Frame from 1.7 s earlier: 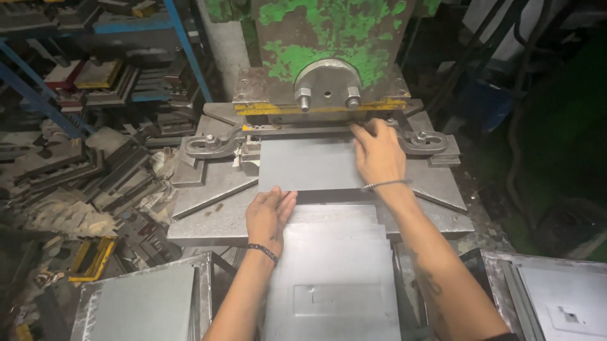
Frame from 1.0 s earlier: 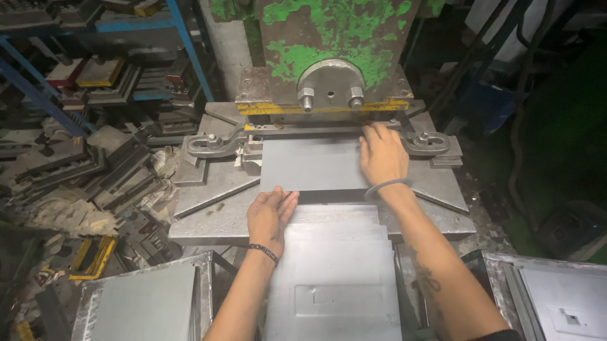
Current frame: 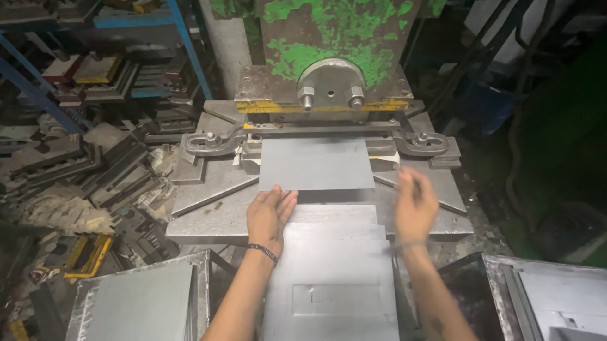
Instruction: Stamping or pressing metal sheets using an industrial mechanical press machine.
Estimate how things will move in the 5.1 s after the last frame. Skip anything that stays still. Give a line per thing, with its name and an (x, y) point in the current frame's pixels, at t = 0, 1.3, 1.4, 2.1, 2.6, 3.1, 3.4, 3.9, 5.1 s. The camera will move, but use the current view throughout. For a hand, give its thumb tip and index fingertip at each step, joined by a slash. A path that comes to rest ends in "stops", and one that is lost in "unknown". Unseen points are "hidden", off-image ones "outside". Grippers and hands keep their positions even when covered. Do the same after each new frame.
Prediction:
grey metal sheet: (316, 164) (316, 166) (316, 165) (321, 177) (327, 244) (330, 253) (334, 254) (335, 260) (559, 325)
left hand: (277, 188)/(284, 192) (278, 187)/(284, 192) (278, 187)/(284, 192) (280, 201)/(277, 192) (297, 269)/(285, 235) (339, 275)/(340, 244) (357, 273)/(360, 243) (373, 266)/(380, 237) (219, 192)/(197, 174)
right hand: (402, 175)/(400, 170) (345, 188)/(344, 190) (345, 188)/(343, 189) (343, 193)/(339, 194) (364, 310)/(360, 311) (365, 320)/(359, 306) (364, 323)/(360, 310) (360, 332)/(357, 313) (372, 339)/outside

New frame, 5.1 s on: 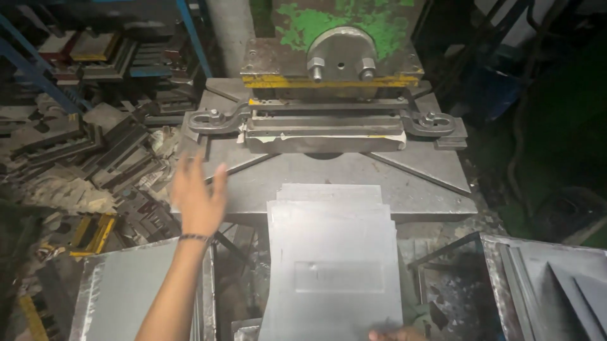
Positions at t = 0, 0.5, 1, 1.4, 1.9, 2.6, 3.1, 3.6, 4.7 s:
grey metal sheet: (135, 294) (120, 279) (103, 263) (322, 189) (333, 145) (321, 141) (345, 172) (338, 209) (322, 136)
right hand: (373, 313)/(371, 328) (359, 297)/(356, 317) (335, 297)/(334, 306) (362, 261)/(354, 253) (356, 166)/(354, 169) (343, 165)/(344, 168) (399, 232)/(382, 235) unknown

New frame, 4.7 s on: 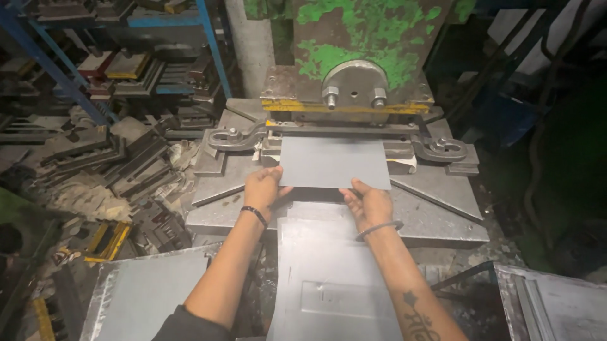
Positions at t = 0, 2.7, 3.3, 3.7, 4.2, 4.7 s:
grey metal sheet: (335, 162) (576, 328) stops
grey metal sheet: (147, 298) (285, 243) (343, 241) (346, 196) (340, 168) (337, 166)
left hand: (279, 168)/(284, 170) (258, 301)/(254, 268) (290, 293)/(293, 278) (298, 232)/(292, 223) (290, 186)/(293, 178) (289, 184)/(291, 176)
right hand: (357, 182)/(358, 178) outside/(324, 331) (381, 316)/(378, 313) (381, 244)/(376, 244) (366, 188)/(366, 186) (364, 186)/(362, 185)

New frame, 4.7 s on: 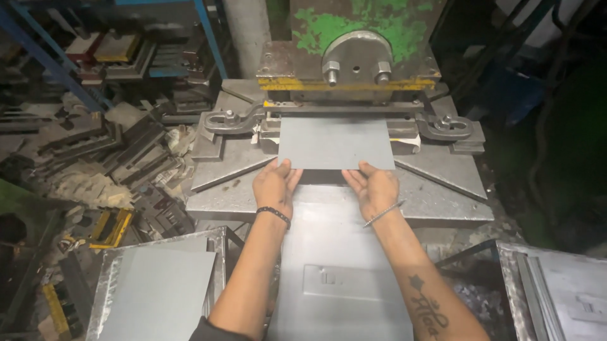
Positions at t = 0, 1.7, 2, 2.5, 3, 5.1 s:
grey metal sheet: (336, 144) (577, 302) (577, 302) (577, 302) (577, 302) hidden
grey metal sheet: (161, 296) hidden (238, 202) (350, 169) (345, 144) (568, 303)
right hand: (363, 166)/(362, 166) (341, 294)/(328, 307) (318, 311)/(314, 304) (367, 213)/(359, 219) (357, 165)/(352, 165) (349, 295)/(339, 310)

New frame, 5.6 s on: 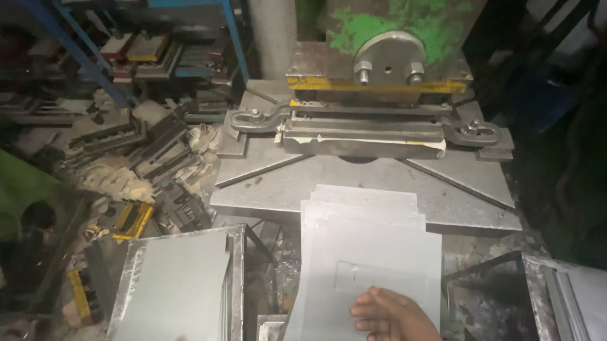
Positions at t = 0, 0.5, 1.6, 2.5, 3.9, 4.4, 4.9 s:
grey metal sheet: (176, 288) (129, 295) (375, 146) (361, 144) outside stops
left hand: (201, 323)/(174, 326) (61, 316)/(64, 304) (327, 163)/(335, 165) (313, 161)/(319, 161) (207, 269)/(183, 268) unknown
right hand: (374, 280)/(364, 296) (366, 290)/(355, 303) (401, 168)/(396, 168) (386, 162)/(383, 166) (387, 304)/(377, 324) (374, 301)/(363, 320) (363, 310)/(353, 324)

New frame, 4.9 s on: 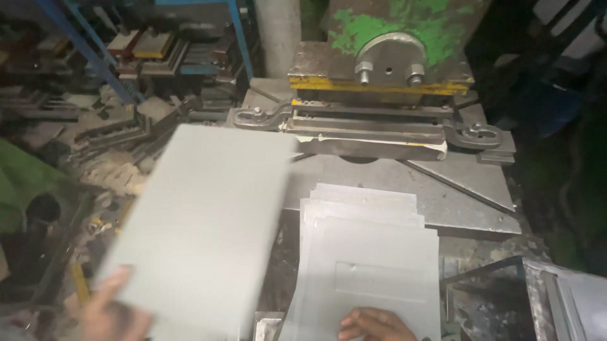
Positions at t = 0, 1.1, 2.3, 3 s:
grey metal sheet: hidden (383, 180) (371, 161) (361, 142)
right hand: (358, 307)/(349, 321) (408, 241)/(404, 244) (401, 201)/(396, 203) (382, 163)/(379, 163)

